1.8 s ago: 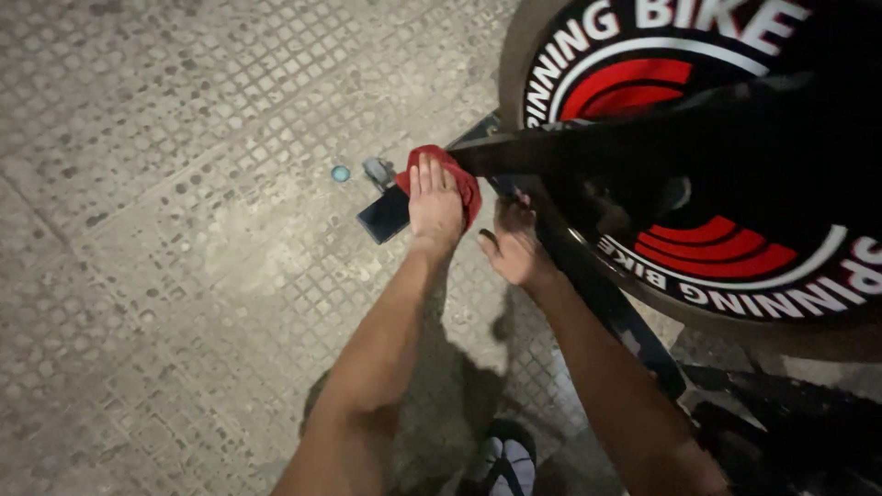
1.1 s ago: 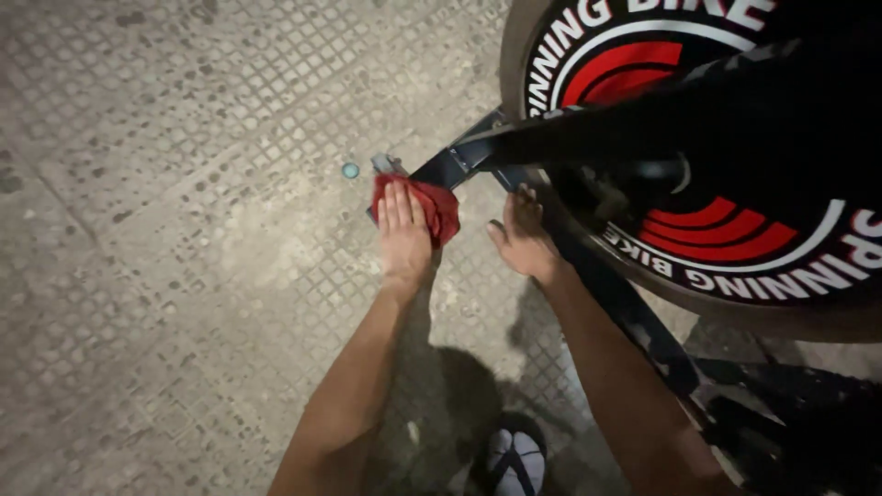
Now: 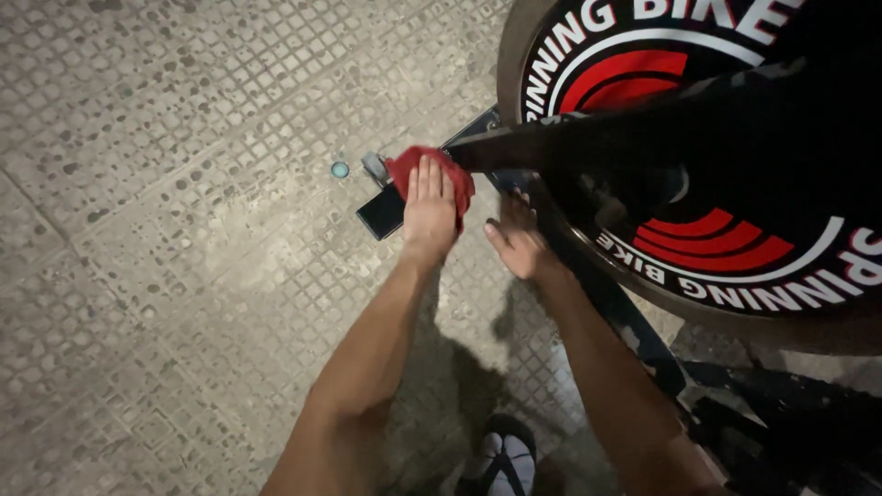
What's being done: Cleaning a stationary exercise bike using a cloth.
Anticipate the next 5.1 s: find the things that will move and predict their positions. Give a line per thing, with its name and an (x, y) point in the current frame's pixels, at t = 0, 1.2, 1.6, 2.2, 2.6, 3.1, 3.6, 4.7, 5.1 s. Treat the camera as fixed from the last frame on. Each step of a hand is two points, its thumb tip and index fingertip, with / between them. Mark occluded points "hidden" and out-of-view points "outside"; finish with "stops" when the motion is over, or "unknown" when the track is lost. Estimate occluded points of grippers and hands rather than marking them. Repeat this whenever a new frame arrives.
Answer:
red cloth: (431, 179) (448, 184) (513, 187) (601, 257) (625, 280) (576, 286) (574, 271) (621, 298) (619, 310)
left hand: (449, 201)/(442, 168) (474, 209)/(462, 173) (537, 196)/(536, 181) (576, 274)/(615, 246) (654, 281)/(649, 283) (565, 297)/(560, 262) (558, 292)/(566, 257) (618, 306)/(618, 296) (584, 322)/(600, 291)
right hand: (488, 229)/(503, 196) (486, 255)/(519, 199) (504, 258)/(539, 211) (567, 283)/(580, 258) (570, 301)/(585, 281) (578, 315)/(575, 315) (556, 294)/(564, 295) (606, 311)/(613, 311) (619, 312)/(628, 313)

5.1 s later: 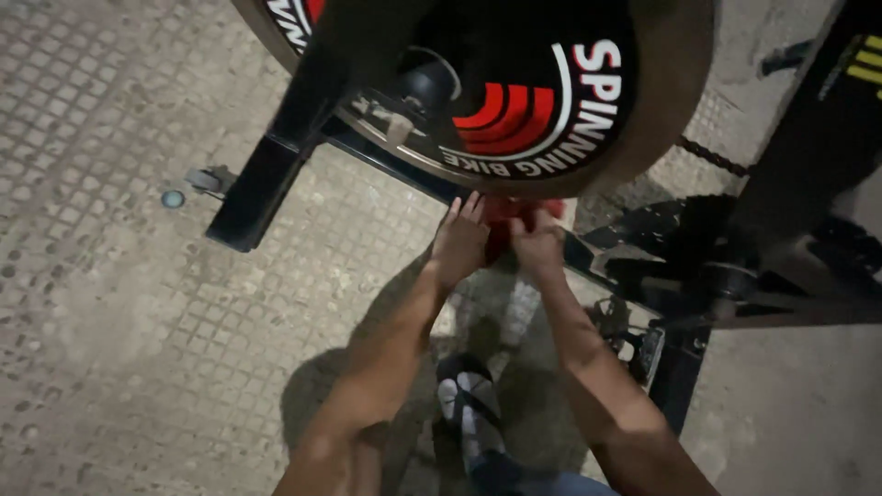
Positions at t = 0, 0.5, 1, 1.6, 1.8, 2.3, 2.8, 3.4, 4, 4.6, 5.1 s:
red cloth: (513, 219) (517, 233) (523, 227) (560, 256) (529, 225) (529, 215) (536, 220) (496, 208) (427, 237) (257, 134) outside
left hand: (482, 245)/(487, 209) (465, 221)/(467, 192) (485, 242)/(492, 204) (484, 240)/(485, 206) (490, 241)/(490, 208) (473, 233)/(469, 203) (436, 222)/(433, 191) (441, 226)/(436, 195) (413, 219)/(391, 192) outside unknown
right hand: (514, 222)/(526, 217) (528, 251)/(537, 225) (557, 264)/(571, 251) (562, 266)/(577, 254) (529, 242)/(542, 227) (540, 244)/(545, 222) (538, 242)/(549, 222) (512, 233)/(517, 211) (426, 231)/(428, 202) (246, 78)/(253, 92) outside

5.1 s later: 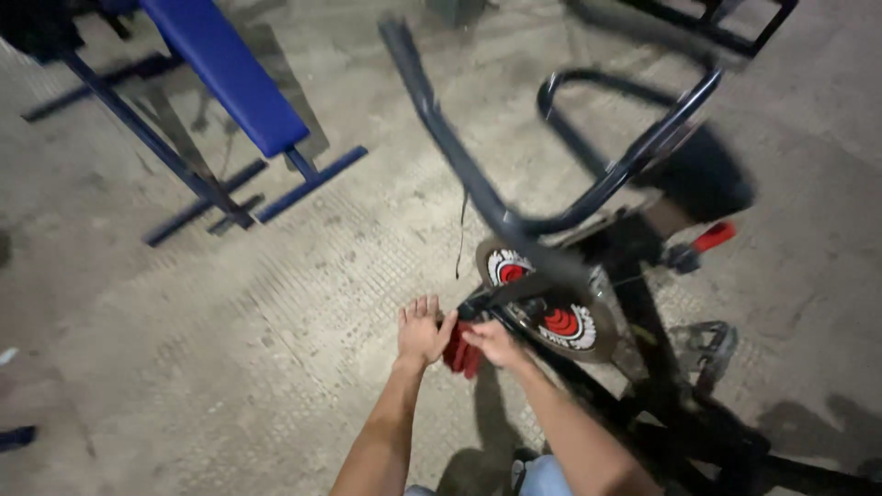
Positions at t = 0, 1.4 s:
red cloth: (463, 350) (427, 339)
left hand: (454, 316)/(432, 294) (398, 309)/(375, 292)
right hand: (464, 334)/(461, 340) (441, 319)/(430, 325)

